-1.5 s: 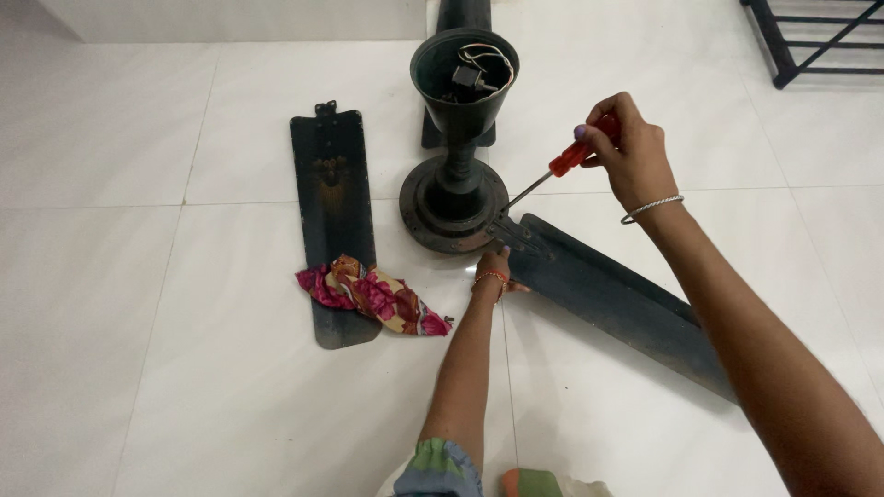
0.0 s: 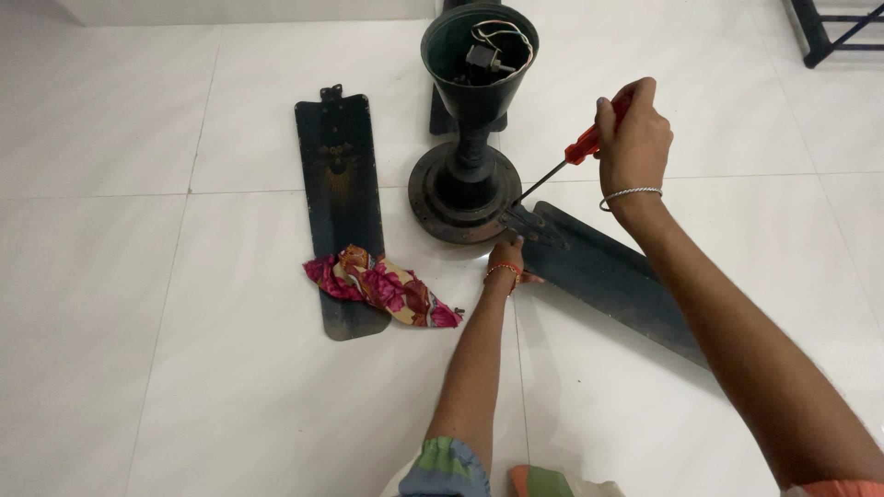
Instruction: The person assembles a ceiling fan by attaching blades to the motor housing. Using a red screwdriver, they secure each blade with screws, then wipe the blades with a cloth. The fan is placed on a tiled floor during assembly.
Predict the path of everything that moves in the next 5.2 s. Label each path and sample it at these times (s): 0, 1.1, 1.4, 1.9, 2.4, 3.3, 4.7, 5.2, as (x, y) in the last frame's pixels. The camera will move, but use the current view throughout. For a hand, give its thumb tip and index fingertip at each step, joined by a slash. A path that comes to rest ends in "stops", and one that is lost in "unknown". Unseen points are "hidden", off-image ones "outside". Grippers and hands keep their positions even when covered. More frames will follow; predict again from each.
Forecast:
red-handled screwdriver: (579, 150) (582, 149) (583, 146) (581, 145) (551, 146) (551, 146) (554, 152) (545, 149)
left hand: (519, 233)/(518, 251) (522, 235)/(516, 249) (522, 235)/(517, 251) (522, 235)/(517, 250) (520, 236)/(517, 252) (521, 233)/(511, 242) (471, 248)/(479, 231) (467, 266)/(480, 233)
right hand: (604, 98)/(621, 101) (610, 96)/(626, 97) (612, 91)/(630, 93) (606, 95)/(624, 86) (560, 101)/(564, 31) (557, 116)/(556, 76) (568, 123)/(558, 79) (550, 119)/(554, 80)

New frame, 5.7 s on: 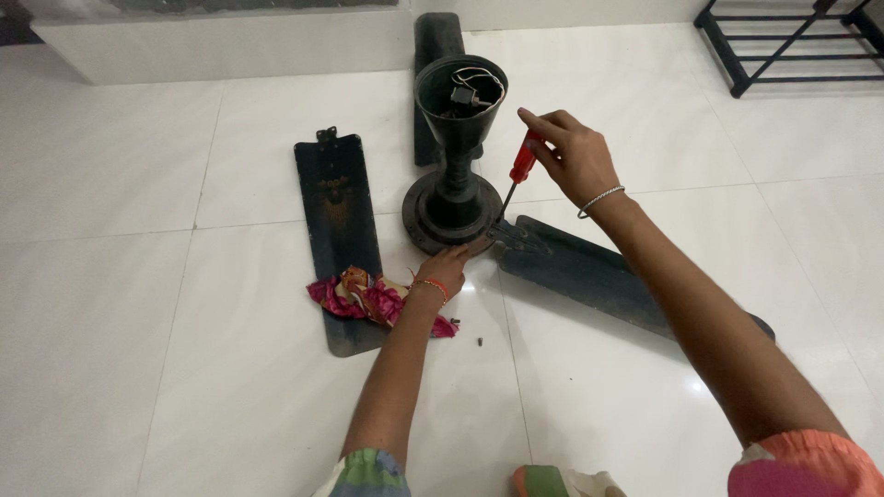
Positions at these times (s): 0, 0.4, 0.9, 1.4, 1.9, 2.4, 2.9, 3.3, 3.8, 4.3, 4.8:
red-handled screwdriver: (521, 168) (526, 173) (522, 169) (521, 175) (513, 175) (506, 173) (509, 171) (528, 173) (535, 170) (490, 249) (488, 293)
left hand: (457, 275)/(467, 251) (457, 273)/(466, 251) (456, 273)/(464, 253) (456, 273)/(467, 254) (455, 274)/(465, 253) (460, 279)/(462, 251) (458, 280)/(463, 250) (458, 277)/(464, 254) (458, 277)/(464, 253) (460, 270)/(466, 264) (429, 318)/(439, 303)
right hand: (529, 144)/(521, 117) (534, 152)/(536, 118) (529, 139)/(521, 109) (531, 147)/(536, 115) (519, 153)/(504, 121) (499, 146)/(507, 132) (511, 148)/(508, 129) (535, 151)/(534, 132) (547, 140)/(550, 123) (487, 245)/(472, 226) (477, 329)/(466, 322)

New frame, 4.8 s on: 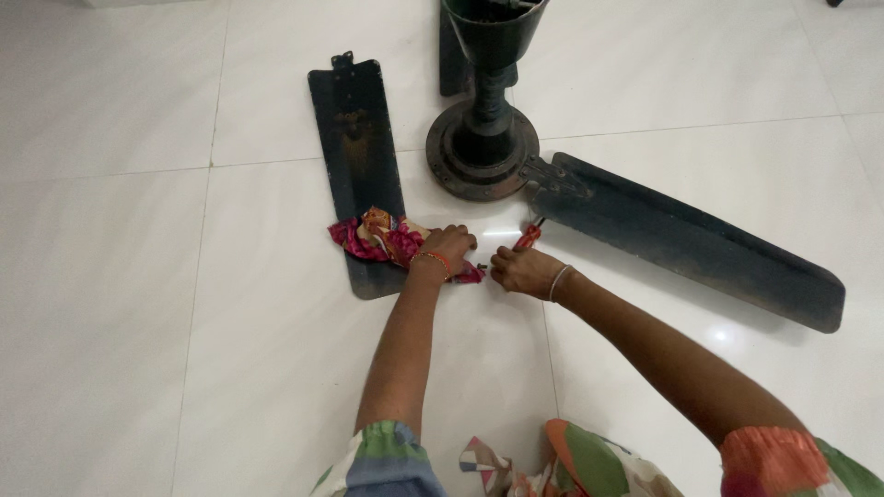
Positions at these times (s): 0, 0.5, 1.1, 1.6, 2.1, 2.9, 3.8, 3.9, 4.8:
dark metal fan blade: (362, 174) (362, 174) (362, 174) (351, 181) (363, 170) (357, 179) (310, 286) stops
pink floral cloth: (385, 242) (385, 242) (385, 242) (444, 250) (427, 240) (450, 234) stops
left hand: (461, 262)/(471, 247) (479, 273)/(481, 262) (438, 231)/(440, 211) (390, 214)/(372, 194) (377, 216)/(364, 203) (307, 255)/(338, 217) (431, 260)/(418, 190) (430, 258)/(422, 189) (438, 229)/(434, 186)
right hand: (512, 276)/(501, 268) (511, 297)/(501, 286) (471, 249)/(474, 235) (474, 235)/(470, 228) (427, 242)/(420, 221) (404, 152)/(413, 139) (382, 280)/(385, 267) (390, 268)/(391, 268) (487, 282)/(491, 275)

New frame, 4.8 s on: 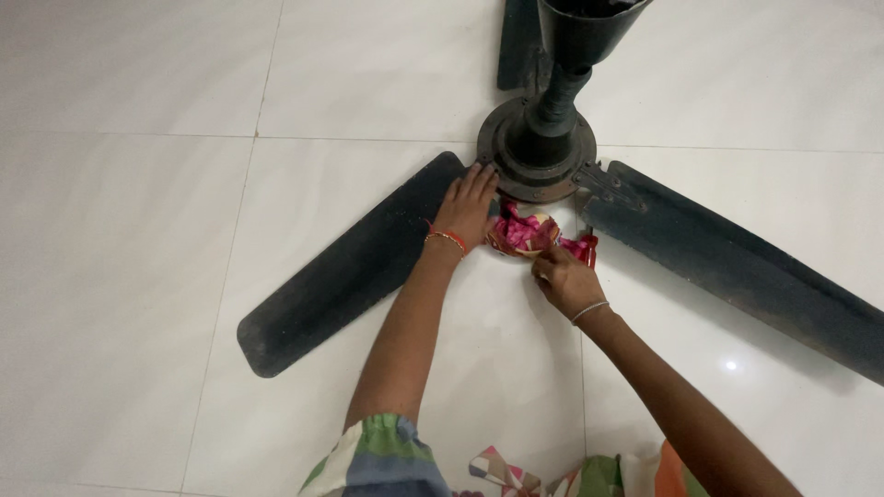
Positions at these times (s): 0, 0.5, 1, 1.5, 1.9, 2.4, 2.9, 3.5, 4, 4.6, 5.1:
dark metal fan blade: (362, 266) (358, 269) (348, 265) (351, 275) (346, 274) (333, 274) (329, 264) (331, 268) (354, 260) (356, 257) (323, 267)
left hand: (492, 220)/(493, 176) (470, 166)/(467, 165) (483, 169)/(466, 178) (484, 172)/(467, 182) (485, 171)/(468, 178) (484, 170)/(468, 172) (479, 168)/(468, 172) (483, 173)/(471, 174) (484, 172)/(469, 176) (478, 173)/(443, 163) (484, 173)/(443, 156)
right hand: (538, 280)/(542, 274) (504, 185)/(499, 175) (498, 193)/(495, 182) (500, 196)/(494, 183) (503, 186)/(499, 175) (495, 164)/(488, 154) (494, 155)/(486, 151) (495, 158)/(489, 153) (496, 160)/(490, 154) (498, 161)/(486, 149) (502, 169)/(494, 156)

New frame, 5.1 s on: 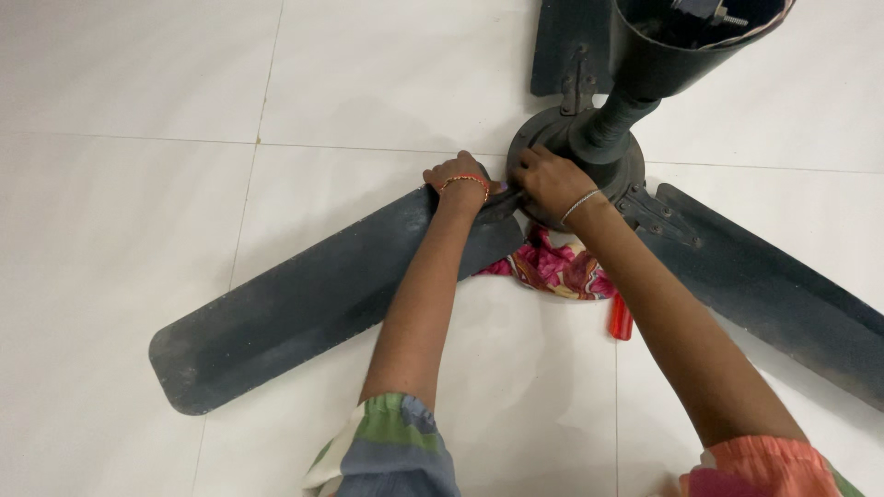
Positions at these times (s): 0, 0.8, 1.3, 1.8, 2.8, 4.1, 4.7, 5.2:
dark metal fan blade: (327, 291) (344, 291) stops
right hand: (531, 194)/(522, 179) (526, 178)/(522, 173) (520, 181)/(527, 173) (522, 186)/(519, 174) (528, 169)/(520, 169) (523, 185)/(516, 177) stops

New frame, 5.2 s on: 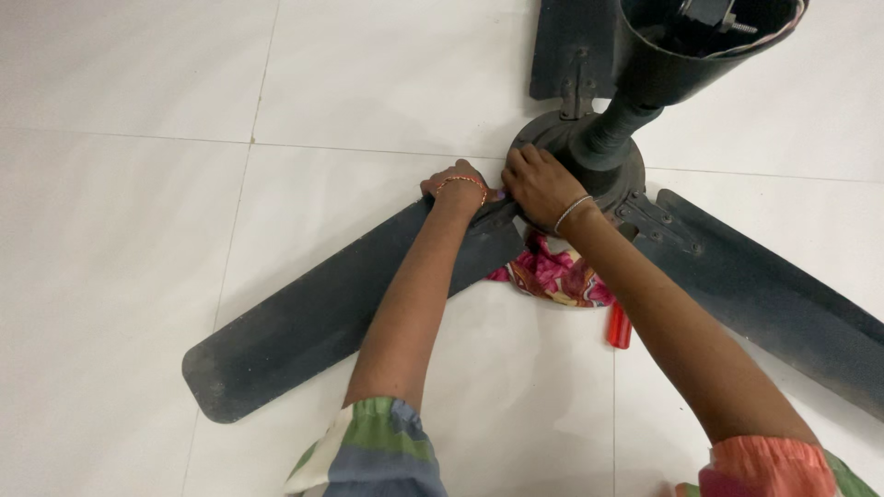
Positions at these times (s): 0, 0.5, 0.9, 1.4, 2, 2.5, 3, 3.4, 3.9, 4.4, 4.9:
dark metal fan blade: (344, 300) (349, 296) (349, 297) (356, 295) (367, 302) (367, 287) (383, 287) (371, 288) (341, 274) (342, 275) (338, 259)
small dark screw: hidden hidden hidden hidden hidden hidden (567, 221) (545, 200) (543, 201) (532, 203) hidden
left hand: (505, 200)/(460, 178) (505, 196)/(459, 174) (503, 198)/(459, 176) (500, 198)/(459, 177) (532, 219)/(537, 187) (516, 301)/(538, 284) (485, 264)/(522, 221) (483, 260)/(514, 212) (487, 254)/(518, 219) (489, 249)/(518, 217) (488, 246)/(517, 217)
right hand: (522, 189)/(519, 175) (517, 190)/(513, 175) (519, 190)/(516, 176) (516, 187)/(515, 171) (649, 295)/(642, 284) (556, 311)/(556, 300) (573, 219)/(573, 204) (553, 206)/(552, 192) (550, 206)/(548, 194) (540, 203)/(534, 194) (538, 205)/(538, 202)

